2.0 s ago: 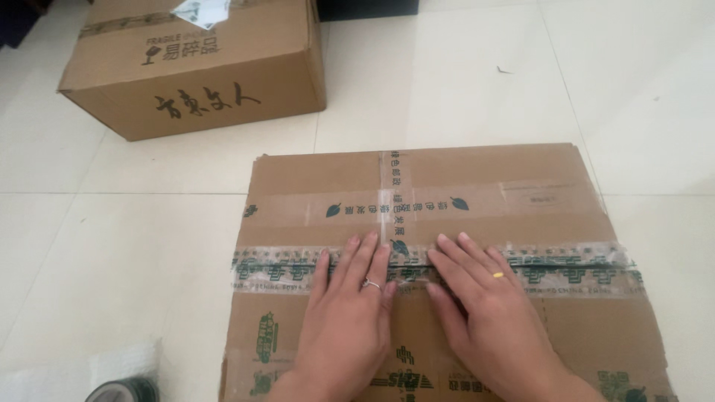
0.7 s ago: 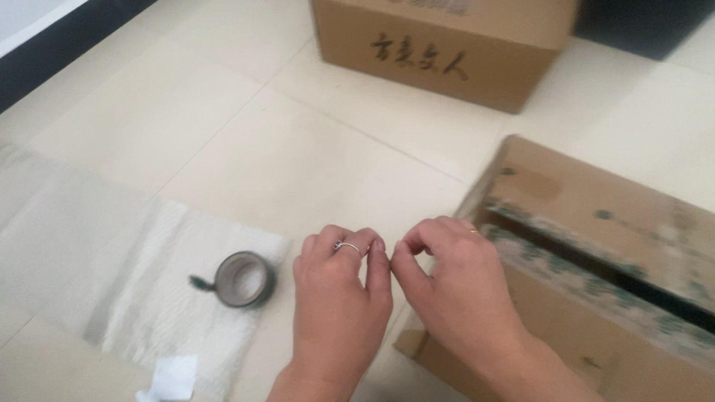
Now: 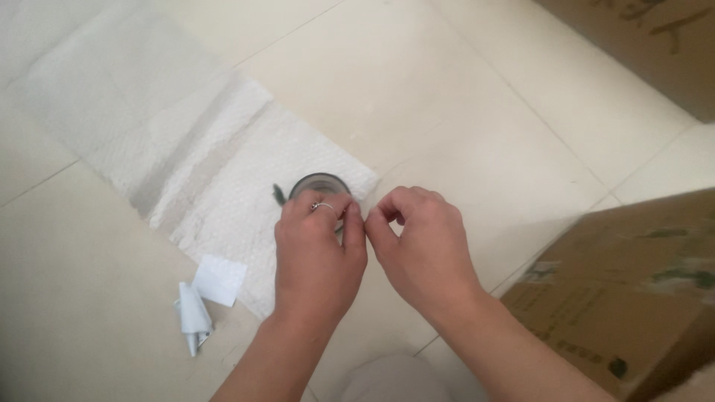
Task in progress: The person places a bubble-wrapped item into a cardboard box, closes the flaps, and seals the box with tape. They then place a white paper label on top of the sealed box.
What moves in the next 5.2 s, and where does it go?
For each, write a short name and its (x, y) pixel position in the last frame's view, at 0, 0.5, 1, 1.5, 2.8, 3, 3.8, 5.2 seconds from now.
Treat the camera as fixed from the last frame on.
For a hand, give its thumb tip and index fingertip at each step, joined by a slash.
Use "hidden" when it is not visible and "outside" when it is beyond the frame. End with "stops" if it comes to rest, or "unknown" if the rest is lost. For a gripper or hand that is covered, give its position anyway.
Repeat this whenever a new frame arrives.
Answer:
green printed tape roll: (320, 194) (320, 194) (322, 212) (320, 212) outside outside outside outside
utility blade with tape-wrapped handle: (279, 195) (279, 195) (281, 203) (273, 199) hidden hidden hidden outside
left hand: (355, 211)/(352, 206) (327, 219)/(325, 210) (333, 241)/(326, 223) (330, 243)/(330, 235) unknown
right hand: (373, 216)/(382, 221) (342, 217)/(353, 225) (339, 230)/(347, 238) (344, 227)/(353, 235) unknown

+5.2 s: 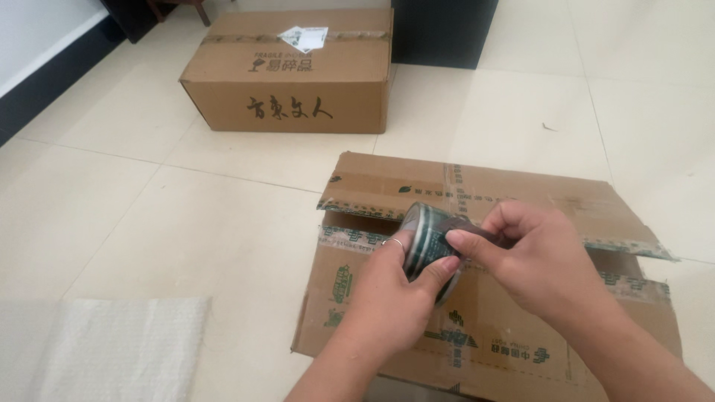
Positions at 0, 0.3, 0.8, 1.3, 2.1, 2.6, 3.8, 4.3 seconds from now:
green printed tape roll: (431, 250) (428, 261) (428, 266) (422, 264) (426, 264) (427, 263) (411, 255) (414, 252)
utility blade with tape-wrapped handle: (475, 231) (459, 225) (459, 225) (466, 235) (535, 226) (545, 216) (543, 231) (543, 231)
left hand: (455, 258)/(434, 243) (452, 261)/(386, 208) (457, 257)/(437, 224) (452, 252)/(426, 226) (455, 251)/(429, 228) (453, 246)/(426, 227) (377, 211)/(394, 216) (356, 241)/(369, 230)
right hand: (454, 237)/(482, 255) (444, 231)/(467, 244) (455, 238)/(473, 248) (479, 256)/(469, 261) (523, 250)/(516, 250) (552, 241)/(572, 205) (467, 293)/(477, 252) (449, 299)/(477, 242)

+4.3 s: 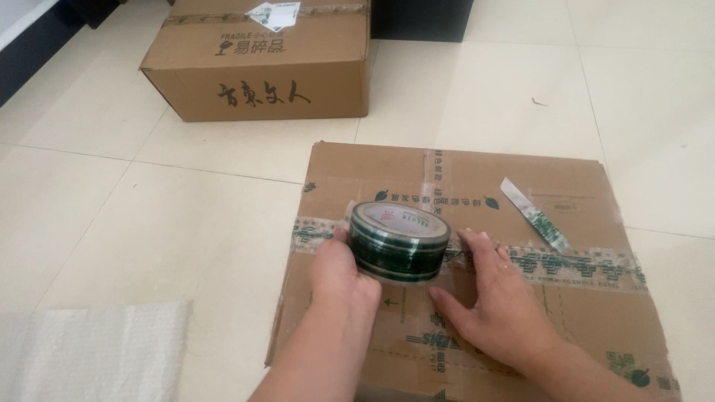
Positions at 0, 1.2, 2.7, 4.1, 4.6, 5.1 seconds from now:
green printed tape roll: (399, 242) (432, 243) (398, 208) (361, 202) stops
left hand: (337, 234)/(350, 221) (372, 225)/(370, 219) (324, 225)/(324, 233) (288, 216)/(292, 223) (280, 216)/(288, 222) (277, 218)/(289, 224)
right hand: (437, 291)/(465, 229) (453, 257)/(461, 252) (410, 233)/(435, 224) (380, 225)/(385, 197) (380, 219)/(381, 193) (370, 234)/(380, 201)

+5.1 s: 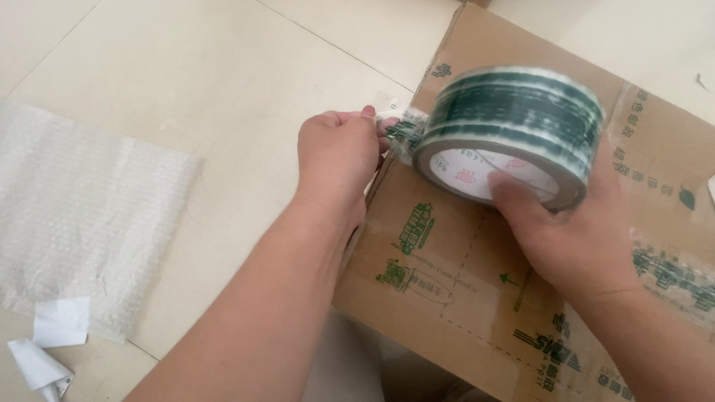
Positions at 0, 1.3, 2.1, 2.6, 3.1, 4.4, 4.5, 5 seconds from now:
green printed tape roll: (508, 138) (511, 128) (521, 129) (537, 130) (536, 134) (544, 137) stops
left hand: (370, 108)/(381, 123) (368, 116)/(378, 130) (375, 114)/(382, 128) (382, 118)/(385, 132) (382, 113)/(386, 130) (393, 127)/(395, 152) (395, 128)/(390, 155) (396, 125)/(383, 163)
right hand: (501, 186)/(533, 145) (519, 158)/(536, 131) (531, 157)/(525, 150) (552, 152)/(551, 139) (555, 149)/(542, 145) (563, 157)/(556, 145) stops

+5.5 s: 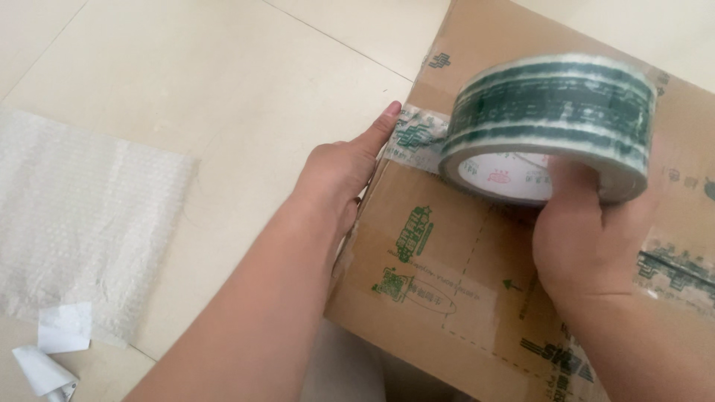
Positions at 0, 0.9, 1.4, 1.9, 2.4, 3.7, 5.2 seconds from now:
green printed tape roll: (547, 131) (531, 127) (528, 126) (520, 125) (516, 122) (611, 195) (711, 226)
left hand: (397, 104)/(386, 158) (405, 115)/(387, 154) (424, 98)/(389, 139) (424, 97)/(388, 134) (425, 94)/(391, 120) (500, 211)/(473, 141) (614, 266)/(587, 178)
right hand: (571, 142)/(569, 125) (556, 142)/(576, 116) (557, 142)/(570, 126) (528, 152)/(566, 125) (514, 146)/(518, 143) (657, 242)/(705, 183) outside

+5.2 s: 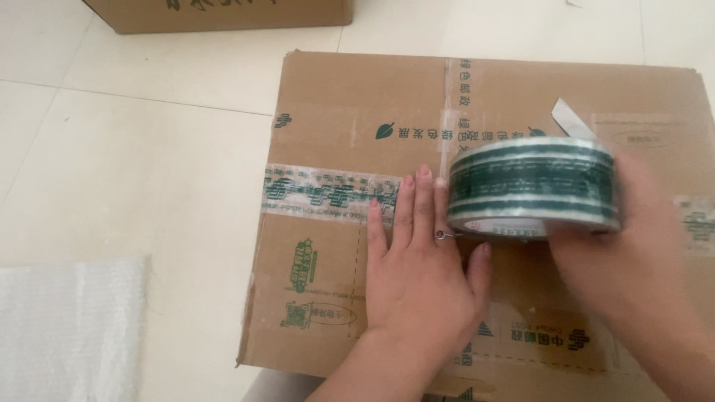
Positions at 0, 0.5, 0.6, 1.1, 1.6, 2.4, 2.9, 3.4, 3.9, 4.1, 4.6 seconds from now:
green printed tape roll: (534, 189) (558, 190) (589, 191) (620, 200) (634, 195) (711, 195) outside outside outside outside outside
left hand: (481, 249)/(430, 181) (484, 250)/(432, 181) (484, 250)/(433, 180) (553, 259)/(501, 183) (567, 263)/(511, 184) (630, 263)/(585, 182) (648, 265)/(602, 183) (685, 266)/(648, 182) outside/(707, 196) outside/(710, 197) outside/(699, 190)
right hand: (545, 203)/(558, 160) (589, 219)/(592, 183) (623, 233)/(625, 199) (651, 227)/(686, 171) (662, 226)/(682, 187) outside outside outside outside outside outside

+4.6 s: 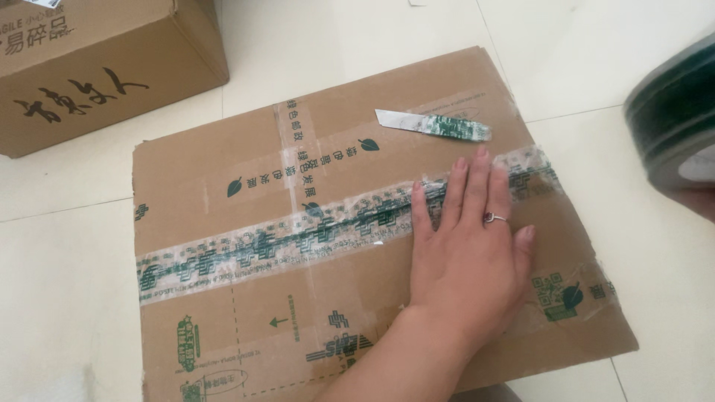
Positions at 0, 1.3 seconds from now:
green printed tape roll: (677, 117) (447, 172)
left hand: (527, 230)/(496, 167) (398, 194)/(391, 170)
right hand: (676, 179)/(653, 173) (464, 227)/(468, 232)

